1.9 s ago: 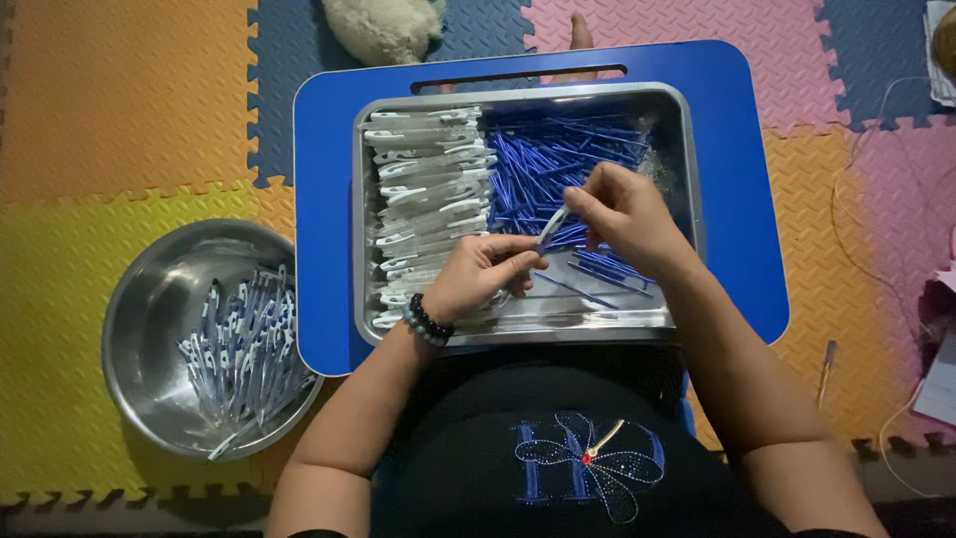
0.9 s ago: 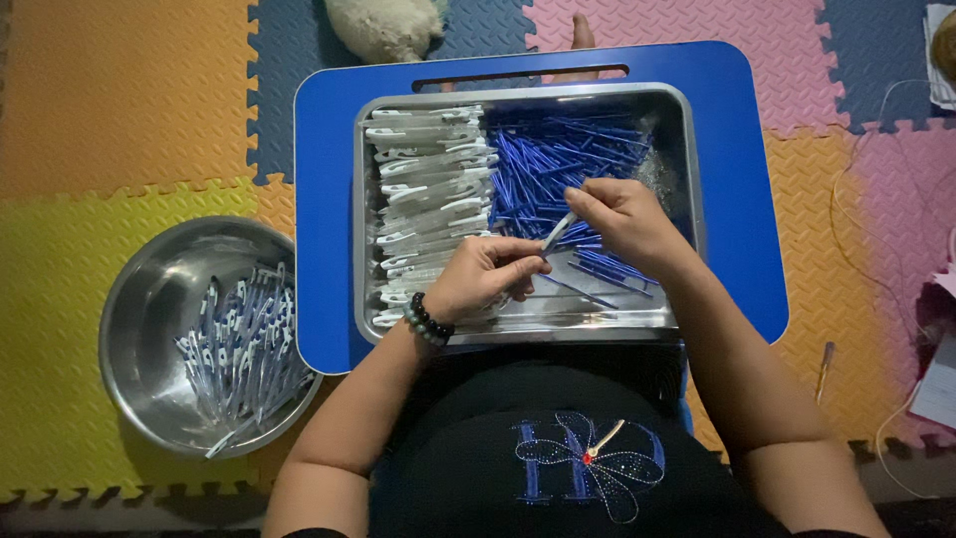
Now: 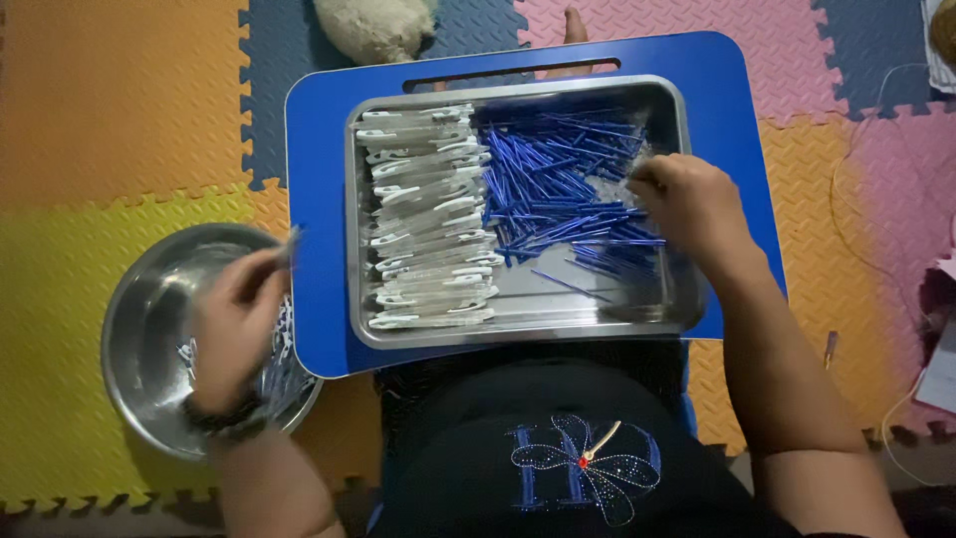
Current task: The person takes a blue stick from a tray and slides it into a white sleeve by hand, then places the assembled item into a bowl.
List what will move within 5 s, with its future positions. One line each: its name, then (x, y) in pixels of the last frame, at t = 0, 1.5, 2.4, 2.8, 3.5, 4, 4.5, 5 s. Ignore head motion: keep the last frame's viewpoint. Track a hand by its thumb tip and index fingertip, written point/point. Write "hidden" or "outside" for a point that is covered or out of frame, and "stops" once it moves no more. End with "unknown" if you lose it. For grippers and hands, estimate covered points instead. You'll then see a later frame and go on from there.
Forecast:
clear pen sleeve with white clip: hidden hidden (524, 219) (531, 233) (532, 237) (518, 220) (519, 220) (530, 233)
left hand: (279, 275)/(285, 254) (429, 255)/(434, 256) (530, 238)/(524, 199) (536, 248)/(535, 210) (535, 251)/(538, 215) (523, 231)/(519, 198) (523, 226)/(522, 199) (535, 244)/(540, 223)
right hand: (634, 183)/(639, 178) (607, 198)/(599, 184) (586, 199)/(589, 188) (560, 181)/(558, 159) (560, 188)/(560, 172) (558, 207)/(560, 201) (568, 266)/(574, 258) (600, 139)/(628, 96)

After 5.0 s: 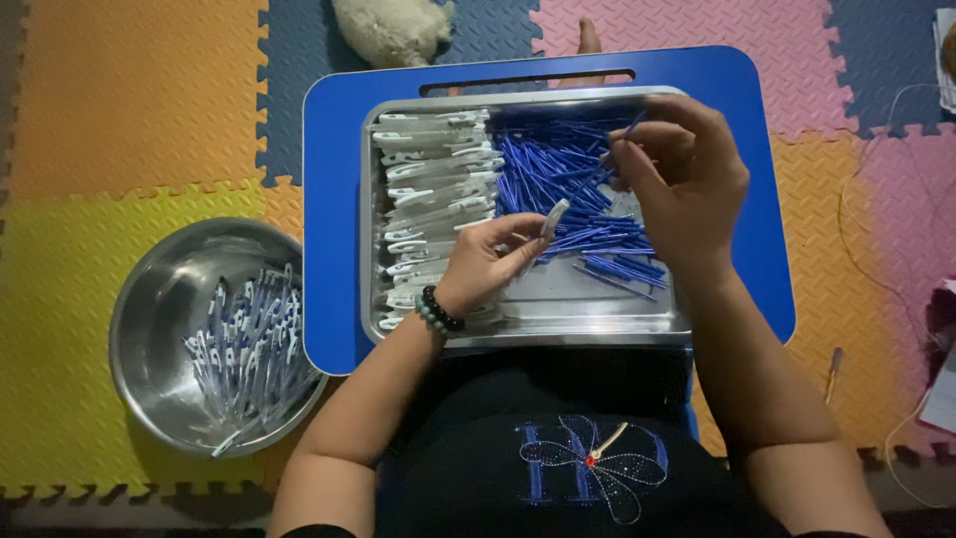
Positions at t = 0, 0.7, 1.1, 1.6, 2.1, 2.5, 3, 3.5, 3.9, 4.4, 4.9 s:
thin blue stick: hidden hidden hidden (580, 157) (567, 178) (555, 203) (543, 222) (539, 231) (538, 232) (541, 237) (542, 240)
left hand: (548, 246)/(553, 226) (539, 230)/(542, 206) (537, 229)/(536, 204) (543, 237)/(543, 211) (543, 238)/(546, 213) (539, 237)/(544, 214) (543, 237)/(544, 216) (545, 240)/(547, 217) (549, 242)/(545, 219) (548, 248)/(548, 227) (549, 249)/(550, 227)
right hand: (618, 144)/(648, 102) (588, 212)/(589, 207) (579, 224)/(584, 215) (578, 180)/(580, 127) (575, 176)/(568, 137) (575, 175)/(574, 159) (573, 180)/(568, 177) (568, 187)/(562, 185) (567, 187)/(568, 193) (568, 185)/(574, 198) (564, 175)/(574, 205)

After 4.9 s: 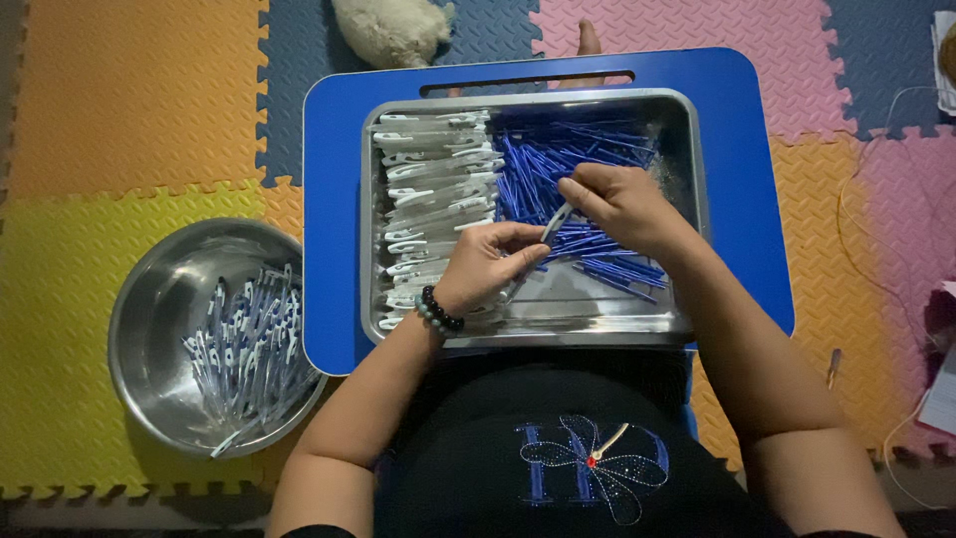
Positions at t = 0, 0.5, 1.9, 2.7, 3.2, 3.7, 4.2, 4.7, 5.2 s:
clear pen sleeve with white clip: hidden hidden hidden hidden hidden hidden hidden (467, 233) (536, 245)
left hand: (549, 249)/(550, 228) (548, 249)/(551, 229) (546, 250)/(550, 228) (237, 345)/(231, 333) (399, 266)/(423, 238) (415, 256)/(433, 244) (404, 253)/(403, 252) (484, 241)/(476, 221) (540, 232)/(545, 210)
right hand: (564, 176)/(574, 207) (561, 176)/(574, 213) (575, 187)/(578, 208) (643, 192)/(644, 199) (621, 215)/(630, 222) (636, 215)/(635, 226) (626, 218)/(626, 213) (625, 215)/(628, 201) (626, 211)/(618, 185)

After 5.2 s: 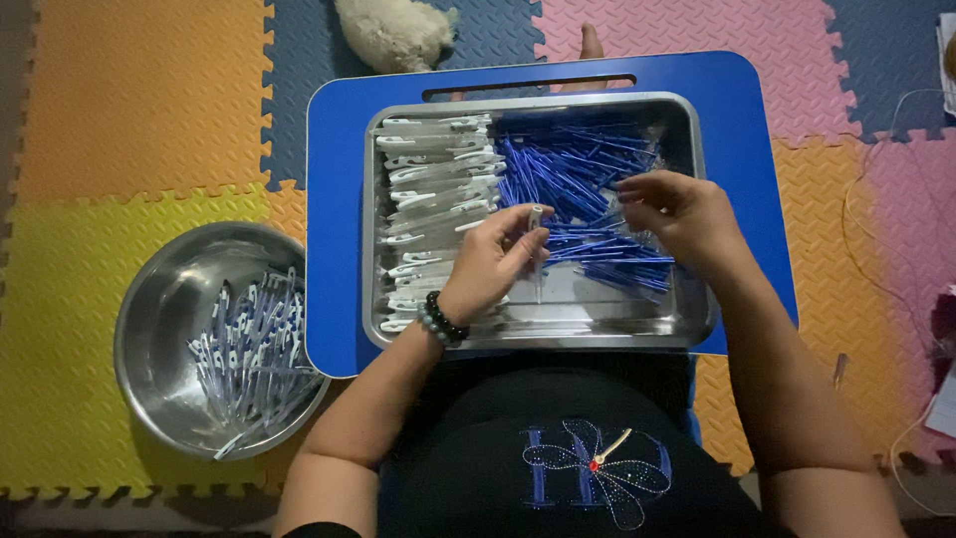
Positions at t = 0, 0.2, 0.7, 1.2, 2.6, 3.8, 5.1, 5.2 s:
clear pen sleeve with white clip: (538, 248) (549, 254) (555, 259) (540, 245) (548, 259) (552, 265) (686, 260) (679, 256)
left hand: (541, 235)/(546, 214) (559, 237)/(559, 219) (566, 234)/(561, 218) (549, 221)/(542, 208) (566, 246)/(568, 225) (564, 268)/(572, 232) (691, 267)/(731, 227) (685, 266)/(715, 221)
right hand: (628, 213)/(620, 188) (607, 227)/(597, 191) (572, 236)/(573, 208) (606, 225)/(600, 205) (587, 225)/(582, 219) (629, 206)/(609, 211) (716, 322)/(723, 331) (727, 304)/(740, 294)

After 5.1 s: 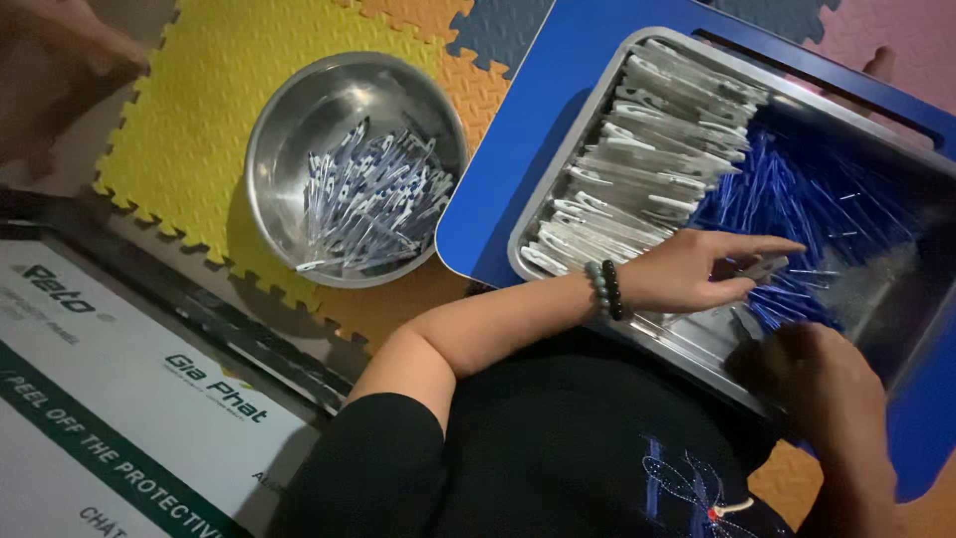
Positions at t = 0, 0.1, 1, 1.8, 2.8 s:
clear pen sleeve with white clip: (744, 278) (736, 273) (599, 268) (602, 263) (615, 254)
thin blue stick: hidden hidden (651, 211) (624, 241) (615, 254)
left hand: (748, 286)/(801, 248) (741, 284)/(783, 239) (610, 266)/(624, 229) (611, 263)/(622, 232) (615, 262)/(619, 246)
right hand: (763, 344)/(768, 354) (779, 327)/(794, 318) (639, 228)/(668, 176) (640, 231)/(649, 208) (666, 213)/(661, 204)

